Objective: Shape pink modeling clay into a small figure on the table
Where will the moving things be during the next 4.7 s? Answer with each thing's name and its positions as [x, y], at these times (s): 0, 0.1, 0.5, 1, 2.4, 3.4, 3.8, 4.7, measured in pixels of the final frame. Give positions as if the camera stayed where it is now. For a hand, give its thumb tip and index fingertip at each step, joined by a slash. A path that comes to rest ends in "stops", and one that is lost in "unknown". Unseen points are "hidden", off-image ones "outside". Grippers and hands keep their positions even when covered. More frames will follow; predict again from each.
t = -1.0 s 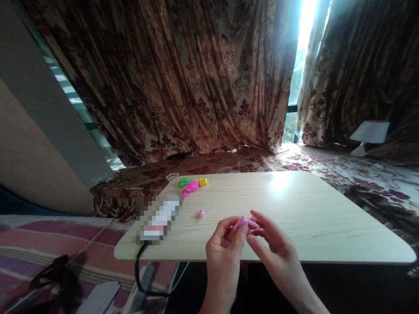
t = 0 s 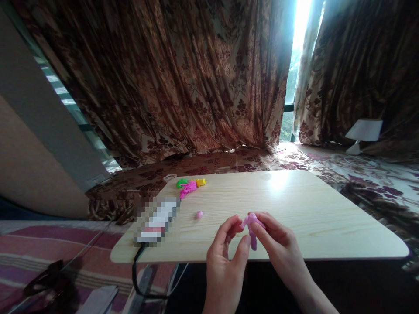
light pink clay figure: [251, 225] [249, 225] [248, 230] [246, 232] [247, 233] [248, 231] [250, 236] [254, 230]
left hand: [249, 235]/[240, 218] [250, 233]/[245, 220] [248, 232]/[247, 226] [247, 233]/[247, 220] [245, 233]/[244, 221] [240, 229]/[244, 224] [239, 231]/[246, 231] [251, 243]/[256, 223]
right hand: [253, 224]/[246, 217] [252, 226]/[245, 219] [256, 229]/[256, 222] [255, 234]/[251, 221] [257, 236]/[255, 225] [254, 234]/[252, 220] [254, 233]/[248, 226] [257, 228]/[250, 224]

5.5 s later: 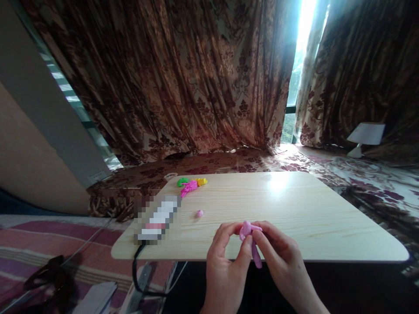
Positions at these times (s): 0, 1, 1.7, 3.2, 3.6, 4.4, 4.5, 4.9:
light pink clay figure: [249, 234] [245, 231] [245, 227] [253, 229] stops
left hand: [250, 236]/[249, 230] [246, 232]/[248, 225] [245, 230]/[248, 228] [248, 239]/[245, 223] [245, 237]/[247, 234] [250, 242]/[249, 237] [248, 238]/[248, 235] [244, 233]/[251, 240]
right hand: [255, 233]/[247, 229] [249, 239]/[247, 239] [251, 236]/[243, 231] [255, 232]/[250, 230] [253, 231]/[248, 229] [256, 229]/[251, 224] [258, 228]/[253, 223] [255, 231]/[250, 226]

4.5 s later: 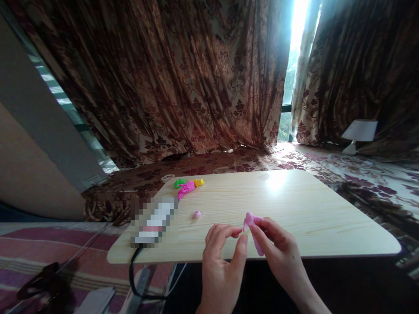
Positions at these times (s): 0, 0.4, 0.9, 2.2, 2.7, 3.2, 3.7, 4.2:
light pink clay figure: [251, 225] [248, 225] [251, 224] [252, 236] [252, 238] [252, 237] [252, 237] [255, 231]
right hand: [253, 227]/[248, 222] [251, 230]/[246, 225] [253, 228]/[248, 224] [253, 230]/[246, 226] [253, 232]/[246, 231] [253, 231]/[247, 230] [253, 234]/[246, 232] [258, 229]/[253, 224]

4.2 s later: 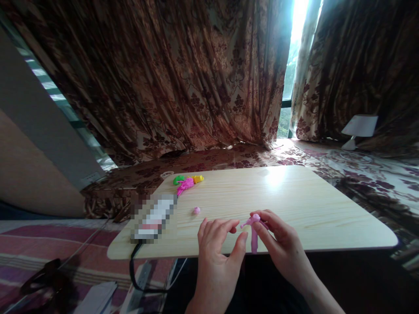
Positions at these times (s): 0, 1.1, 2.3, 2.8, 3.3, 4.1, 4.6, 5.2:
left hand: [242, 234]/[243, 225] [239, 231]/[242, 236] [241, 232]/[245, 234] [240, 224]/[243, 234] [243, 226]/[245, 230] [243, 228]/[249, 227] [240, 229]/[244, 222] [242, 232]/[243, 218]

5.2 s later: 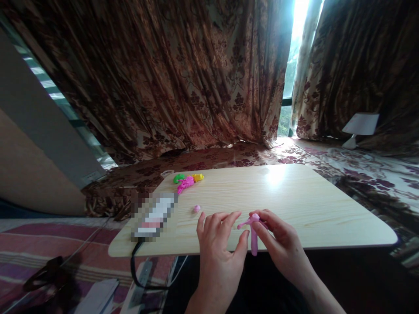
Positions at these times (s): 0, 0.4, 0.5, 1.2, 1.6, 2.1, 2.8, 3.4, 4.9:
light pink clay figure: [253, 226] [253, 226] [253, 226] [251, 226] [242, 225] [242, 225] [239, 224] [236, 225] [238, 227]
left hand: [242, 230]/[243, 216] [238, 226]/[241, 230] [238, 226]/[241, 227] [236, 227]/[237, 228] [242, 229]/[240, 220] [244, 229]/[246, 219] [241, 226]/[243, 219] [238, 225]/[237, 217] [239, 226]/[239, 219]
right hand: [256, 224]/[251, 221] [255, 224]/[250, 220] [256, 224]/[251, 221] [252, 222]/[249, 218] [249, 228]/[247, 210] [248, 226]/[242, 219] [252, 224]/[244, 216] [254, 227]/[247, 214] [257, 226]/[255, 229]

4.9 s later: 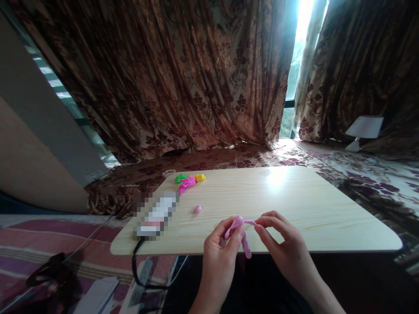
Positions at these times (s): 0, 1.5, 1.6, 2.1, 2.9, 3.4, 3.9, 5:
left hand: [241, 227]/[241, 220] [245, 230]/[245, 223] [242, 229]/[243, 222] [242, 228]/[243, 221] [247, 227]/[250, 223] [245, 227]/[250, 220] [243, 228]/[246, 219] [242, 226]/[231, 210]
right hand: [260, 228]/[258, 231] [264, 219]/[258, 224] [267, 218]/[258, 221] [256, 229]/[249, 223] [254, 232]/[247, 221] [255, 230]/[248, 225] [253, 233]/[245, 219] [257, 244]/[238, 223]

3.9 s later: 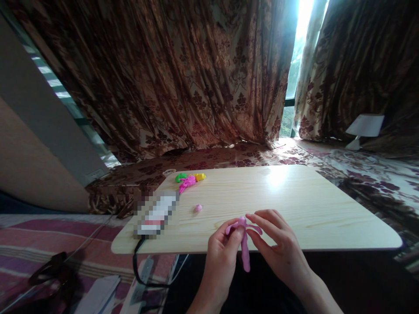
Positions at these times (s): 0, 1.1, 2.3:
left hand: [243, 226]/[245, 218] [241, 225]/[231, 209] [244, 228]/[233, 209]
right hand: [253, 232]/[244, 218] [256, 243]/[238, 221] [257, 227]/[256, 235]

